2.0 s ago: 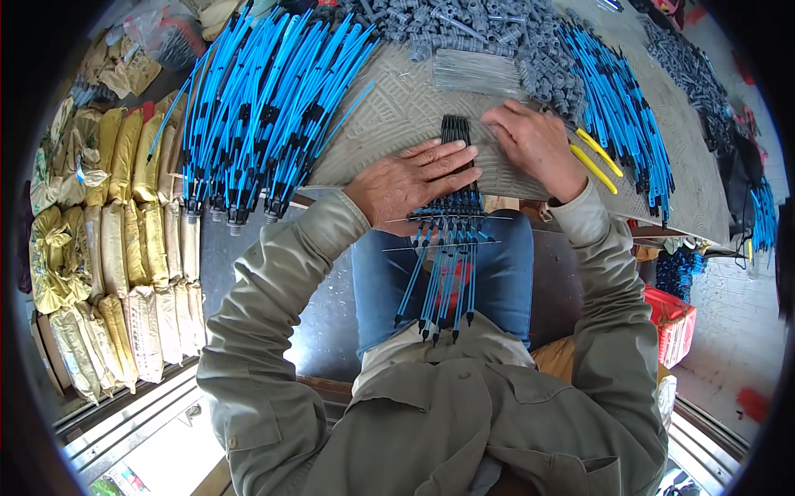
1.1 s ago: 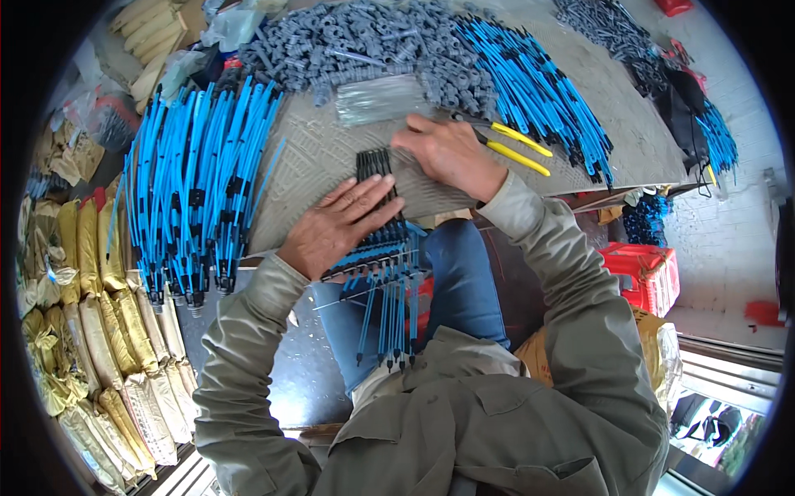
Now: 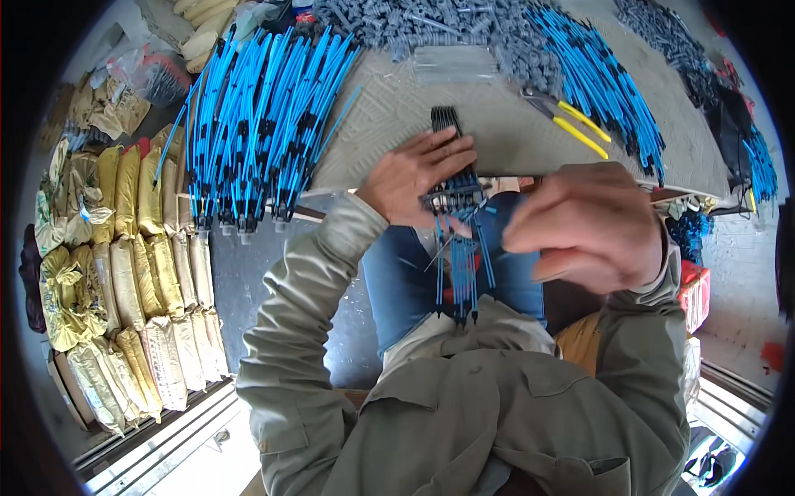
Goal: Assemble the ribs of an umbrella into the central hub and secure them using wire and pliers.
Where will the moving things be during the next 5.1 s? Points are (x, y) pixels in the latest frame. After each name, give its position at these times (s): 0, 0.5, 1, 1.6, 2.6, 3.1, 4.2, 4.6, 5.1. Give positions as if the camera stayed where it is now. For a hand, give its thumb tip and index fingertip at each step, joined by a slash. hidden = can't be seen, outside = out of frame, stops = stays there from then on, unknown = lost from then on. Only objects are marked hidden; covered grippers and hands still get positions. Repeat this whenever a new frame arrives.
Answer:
bundle of blue and black umbrella ribs threaded on wire: (457, 208) (454, 218) (456, 207) (458, 194) (470, 202) (461, 199) (460, 197) (459, 199) (462, 193)
left hand: (454, 228)/(471, 157) (466, 222)/(467, 154) (467, 217)/(460, 155) (471, 203)/(466, 158) unknown
right hand: (517, 254)/(515, 215) (467, 221)/(474, 199) (467, 149)/(477, 139) (515, 189)/(520, 181) (511, 202)/(515, 178) (511, 199)/(513, 179) (516, 186)/(515, 171) (527, 184)/(524, 181) (527, 185)/(545, 139)

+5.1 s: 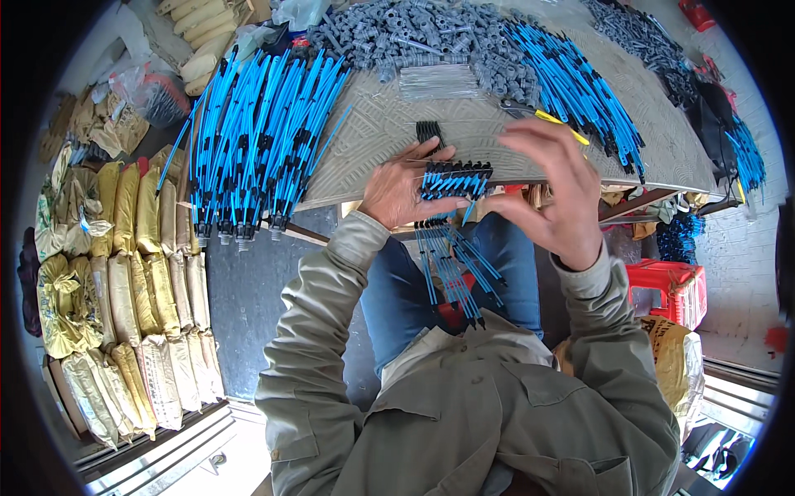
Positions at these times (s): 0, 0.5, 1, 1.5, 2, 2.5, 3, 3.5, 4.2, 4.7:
bundle of blue and black umbrella ribs threaded on wire: (450, 198) (455, 196) (449, 197) (546, 242) (529, 249) (521, 257) (520, 267) (519, 275) (518, 279) (518, 282)
grey plastic umbrella hub: hidden hidden hidden hidden hidden (398, 73) (462, 102) (295, 248) (241, 264) (209, 275)
left hand: (460, 209)/(453, 169) (464, 205)/(451, 162) (455, 215)/(446, 163) (532, 261)/(538, 240) (470, 220)/(477, 211) (393, 80)/(393, 64) (463, 109)/(458, 93) (286, 251)/(294, 238) (335, 141)/(327, 139) (207, 282)/(201, 271)
right hand: (504, 177)/(517, 132) (479, 216)/(480, 128) (433, 191)/(424, 168) (552, 225)/(532, 197) (533, 230)/(508, 231) (534, 227)/(507, 230) (532, 235)/(514, 234) (527, 243)/(513, 241) (523, 255)/(511, 247) (522, 259)/(509, 253)

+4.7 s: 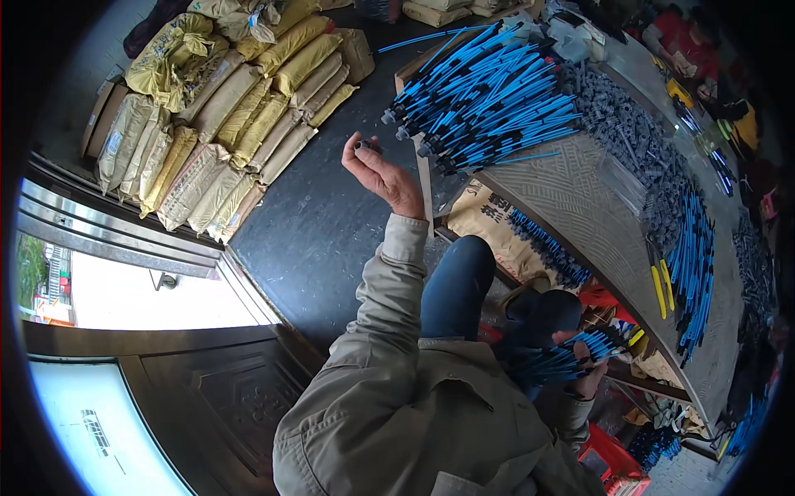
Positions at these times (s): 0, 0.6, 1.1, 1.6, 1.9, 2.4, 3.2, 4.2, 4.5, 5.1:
bundle of blue and black umbrella ribs threaded on wire: (565, 358) (564, 359) (583, 359) (581, 356) (581, 354) (582, 354) (583, 349) (586, 359) (571, 353) (584, 365)
grey plastic umbrella hub: (369, 148) (482, 207) (580, 301) (584, 312) (593, 311) (592, 314) (590, 310) (584, 321) (580, 318) (581, 335)
left hand: (364, 151)/(364, 138) (459, 204)/(464, 191) (578, 284)/(588, 288) (585, 301)/(592, 288) (582, 329)/(595, 293) (582, 332)/(597, 297) (586, 322)/(593, 297) (577, 335)/(589, 310) (576, 330)/(584, 308) (576, 345)/(585, 329)
right hand: (583, 344)/(575, 334) (576, 348)/(564, 341) (577, 353)/(579, 335) (573, 351)/(580, 330) (574, 351)/(580, 329) (576, 349)/(579, 333) (578, 344)/(582, 324) (577, 355)/(590, 337) (567, 349)/(574, 335) (581, 364)/(587, 342)

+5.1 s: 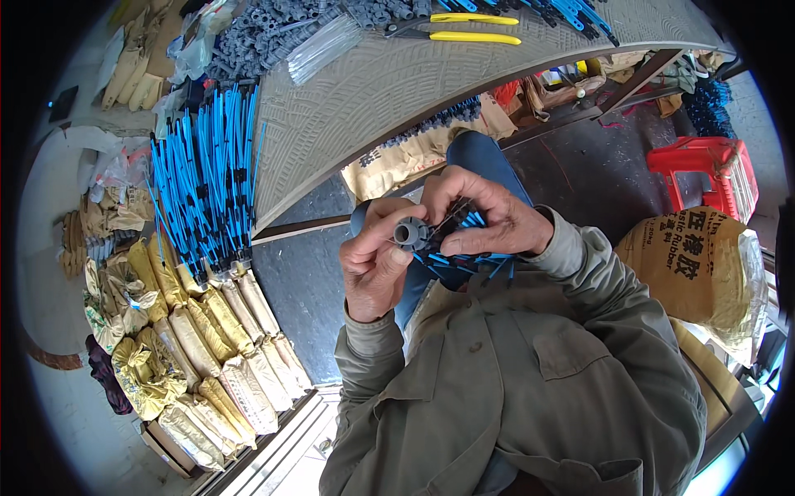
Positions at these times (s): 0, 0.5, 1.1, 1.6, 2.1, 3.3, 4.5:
bundle of blue and black umbrella ribs threaded on wire: (462, 241) (452, 245) (458, 249) (472, 251) (482, 214) (455, 197) (462, 217)
grey plastic umbrella hub: (410, 233) (400, 234) (412, 252) (432, 274) (434, 182) (385, 163) (401, 194)
left hand: (409, 256)/(417, 212) (398, 253)/(407, 211) (402, 271)/(422, 228) (407, 285)/(431, 242) (446, 202)/(427, 153) (393, 176)/(384, 150) (416, 208)/(398, 173)
right hand: (450, 252)/(437, 217) (442, 243)/(439, 220) (454, 263)/(435, 230) (463, 275)/(464, 255) (455, 217)/(475, 195) (438, 181)/(427, 167) (437, 216)/(418, 169)

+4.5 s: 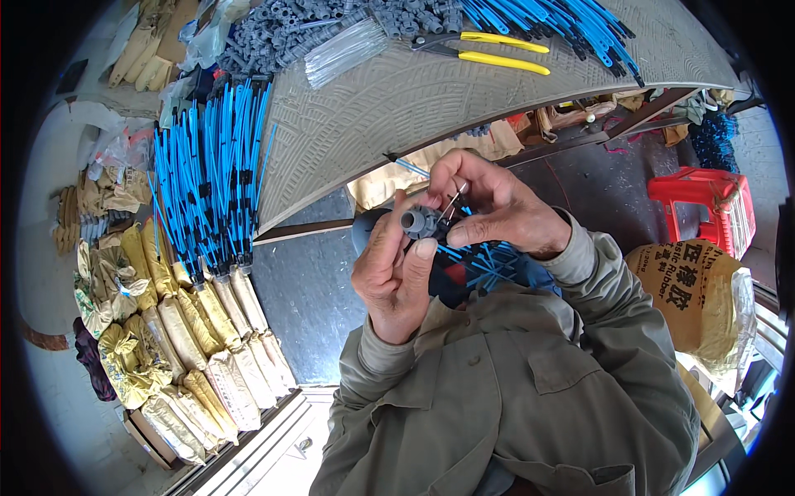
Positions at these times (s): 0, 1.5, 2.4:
bundle of blue and black umbrella ribs threaded on wire: (478, 252) (482, 240) (476, 230)
grey plastic umbrella hub: (419, 222) (409, 197) (411, 171)
left hand: (433, 238)/(417, 199) (437, 208)/(414, 175) (438, 183)/(429, 167)
right hand: (454, 249)/(439, 199) (449, 254)/(432, 182) (492, 271)/(501, 181)

